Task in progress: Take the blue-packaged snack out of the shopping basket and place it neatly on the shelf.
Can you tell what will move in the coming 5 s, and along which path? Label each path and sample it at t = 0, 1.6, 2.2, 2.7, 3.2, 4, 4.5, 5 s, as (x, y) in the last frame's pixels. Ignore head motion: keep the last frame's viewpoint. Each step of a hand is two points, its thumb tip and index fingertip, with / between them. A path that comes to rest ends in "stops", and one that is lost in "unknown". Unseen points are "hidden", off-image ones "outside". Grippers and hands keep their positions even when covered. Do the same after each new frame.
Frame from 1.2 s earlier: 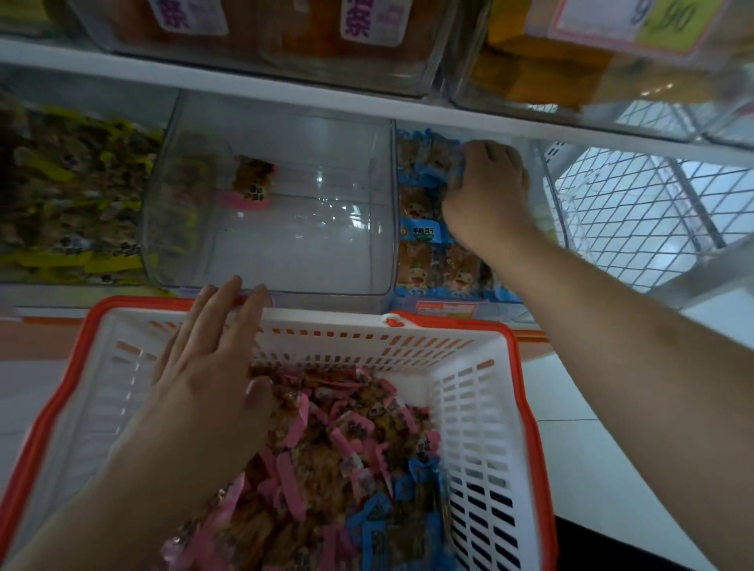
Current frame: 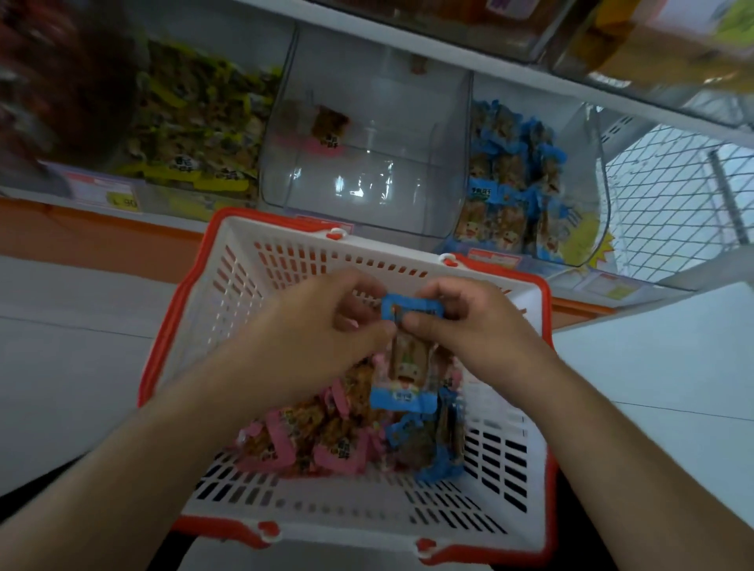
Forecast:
blue snack packet: (408, 356) (557, 142) stops
blue snack packet: (412, 438) (412, 438) (412, 438) (412, 438) (412, 438) (414, 440) (426, 317) (433, 291)
left hand: (394, 324)/(389, 285) (543, 138)/(526, 117) (547, 163)/(523, 151) (416, 230)/(449, 192) (236, 367)/(211, 312) (293, 313)/(281, 264) (428, 328)/(442, 311) (415, 300)/(436, 243)
right hand: (398, 319)/(407, 315) (562, 265)/(588, 253) (559, 261)/(595, 242) (575, 265)/(610, 240) (410, 439)/(391, 384) (416, 429)/(416, 425) (453, 269)/(459, 269) (450, 225)/(455, 247)

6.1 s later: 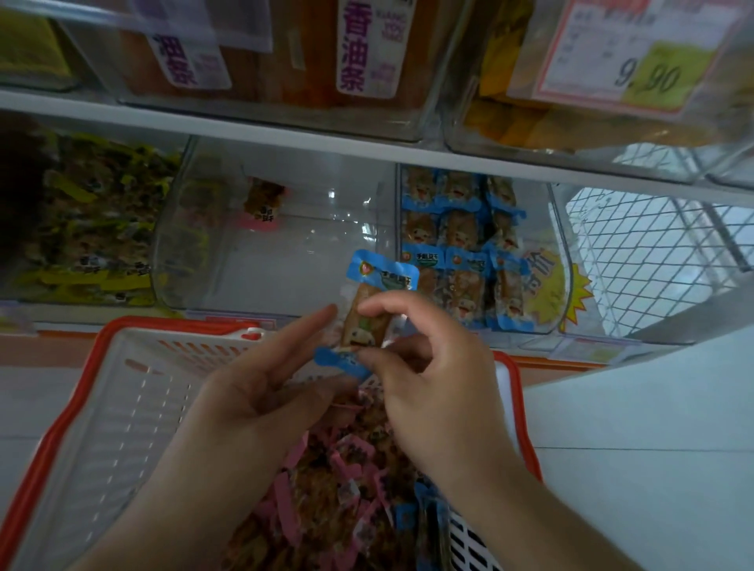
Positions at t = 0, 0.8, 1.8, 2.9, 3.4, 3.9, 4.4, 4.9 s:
blue snack packet: (366, 314) (420, 222) (419, 232) stops
blue snack packet: hidden (398, 522) (395, 570) (315, 441) (298, 410) (341, 374) (481, 260) (461, 230)
left hand: (334, 394)/(332, 310) (288, 402)/(285, 305) (153, 435)/(96, 339) (294, 451)/(298, 427) (338, 421)/(343, 399) (327, 372)/(364, 392) (296, 395)/(277, 298) (303, 401)/(279, 302)
right hand: (363, 349)/(361, 311) (417, 233)/(422, 185) (406, 493)/(403, 484) (341, 388)/(340, 370) (331, 360)/(312, 346) (340, 404)/(350, 346) (476, 271)/(502, 228) (467, 236)/(483, 216)

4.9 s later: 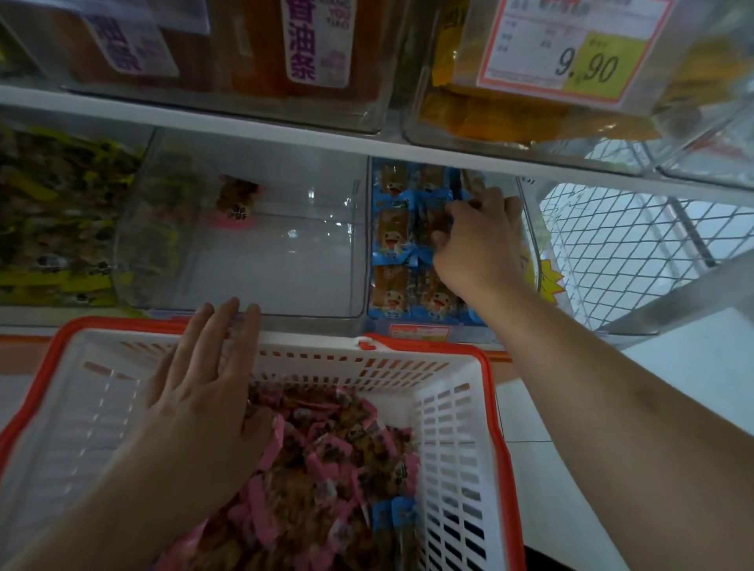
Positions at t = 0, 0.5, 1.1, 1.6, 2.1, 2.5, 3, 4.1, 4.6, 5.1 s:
blue snack packet: (382, 530) (382, 530) (381, 541) (294, 440) (274, 395) (321, 385) (488, 228) (478, 224) stops
left hand: (273, 400)/(246, 299) (189, 391)/(182, 316) (81, 460)/(20, 413) (198, 425)/(214, 390) (263, 423)/(284, 408) (313, 424)/(313, 325) (496, 242)/(486, 185) (390, 325)/(407, 275) (138, 478)/(89, 387) (127, 435)/(115, 377)
right hand: (439, 233)/(455, 213) (434, 339)/(426, 327) (390, 545)/(385, 510) (316, 417)/(298, 376) (307, 371)/(300, 347) (340, 366)/(350, 357) (518, 359)/(544, 329) (510, 341)/(555, 303) (358, 516)/(356, 517) (396, 534)/(386, 552)

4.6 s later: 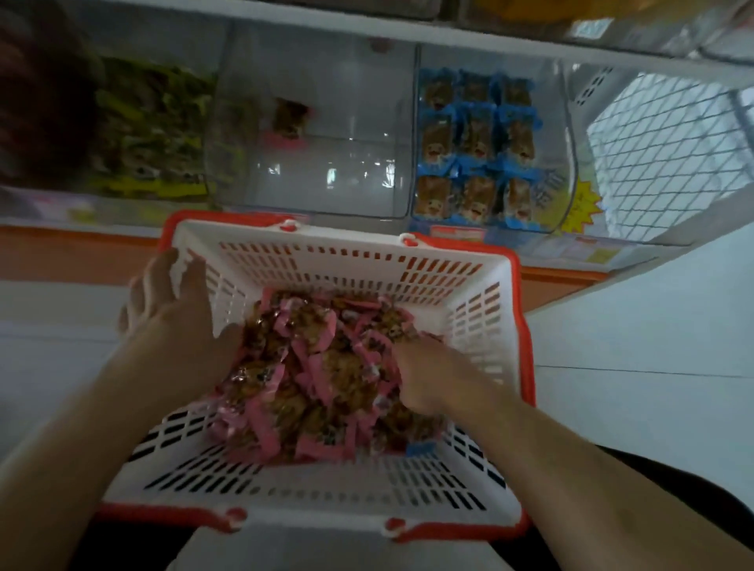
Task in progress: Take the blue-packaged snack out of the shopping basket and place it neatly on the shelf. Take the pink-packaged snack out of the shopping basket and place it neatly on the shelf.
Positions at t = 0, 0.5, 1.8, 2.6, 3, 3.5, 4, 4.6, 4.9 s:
blue snack packet: (419, 436) hidden (459, 167) (435, 185) stops
left hand: (237, 329)/(196, 260) (231, 289)/(215, 252) (310, 265)/(295, 206) (305, 278)/(289, 213) (294, 270)/(292, 212) (167, 311)/(144, 254) (168, 318)/(141, 306) (210, 269)/(224, 264) (224, 257)/(238, 258)
right hand: (399, 381)/(397, 381) (428, 404)/(420, 412) (439, 185)/(477, 132) (435, 206)/(425, 173) (468, 196)/(467, 167) (343, 358)/(335, 342) (339, 425)/(328, 356) (334, 360)/(330, 352) (318, 369)/(294, 310)

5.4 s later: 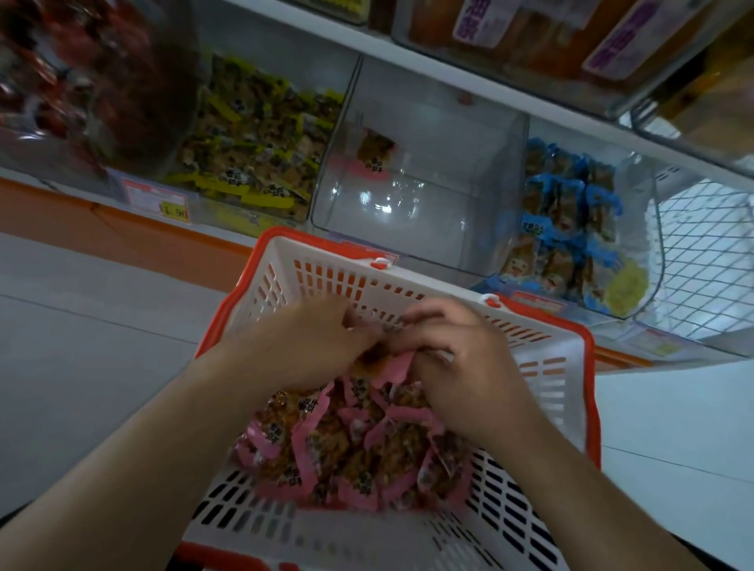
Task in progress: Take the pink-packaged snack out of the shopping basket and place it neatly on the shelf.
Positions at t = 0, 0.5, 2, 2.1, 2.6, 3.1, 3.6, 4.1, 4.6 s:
pink snack packet: (383, 363) (440, 267) (406, 162) stops
pink snack packet: hidden hidden hidden hidden hidden hidden (362, 359) (415, 305) (419, 265)
left hand: (385, 325)/(367, 341) (408, 302)/(425, 268) (368, 235)/(346, 157) (366, 235)/(349, 160) (357, 229)/(353, 174) (251, 283)/(241, 224) (233, 345)/(228, 297) (374, 263)/(385, 268) (407, 280)/(398, 213)
right hand: (420, 351)/(392, 346) (467, 268)/(453, 270) (408, 162)/(414, 146) (408, 162)/(415, 143) (418, 168)/(426, 129) (382, 333)/(367, 324) (361, 368)/(359, 346) (432, 308)/(415, 280) (432, 267)/(432, 256)

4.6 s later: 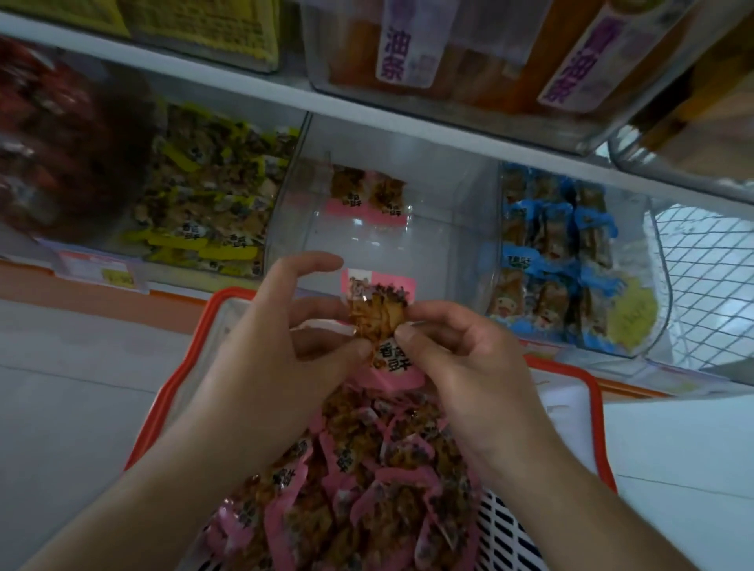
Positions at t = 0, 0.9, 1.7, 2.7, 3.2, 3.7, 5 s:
pink snack packet: (381, 328) (431, 202) (422, 196) (417, 203) stops
pink snack packet: hidden hidden hidden (352, 461) (342, 419) (376, 345) (447, 209)
left hand: (367, 348)/(349, 273) (435, 206)/(428, 206) (423, 243)/(426, 208) (224, 400)/(190, 352) (308, 352)/(309, 351) (346, 344)/(352, 325) (433, 214)/(433, 191)
right hand: (398, 328)/(397, 314) (424, 397)/(451, 320) (429, 354)/(460, 278) (361, 492)/(344, 423) (325, 440)/(316, 384) (393, 341)/(399, 298) (424, 401)/(471, 327)

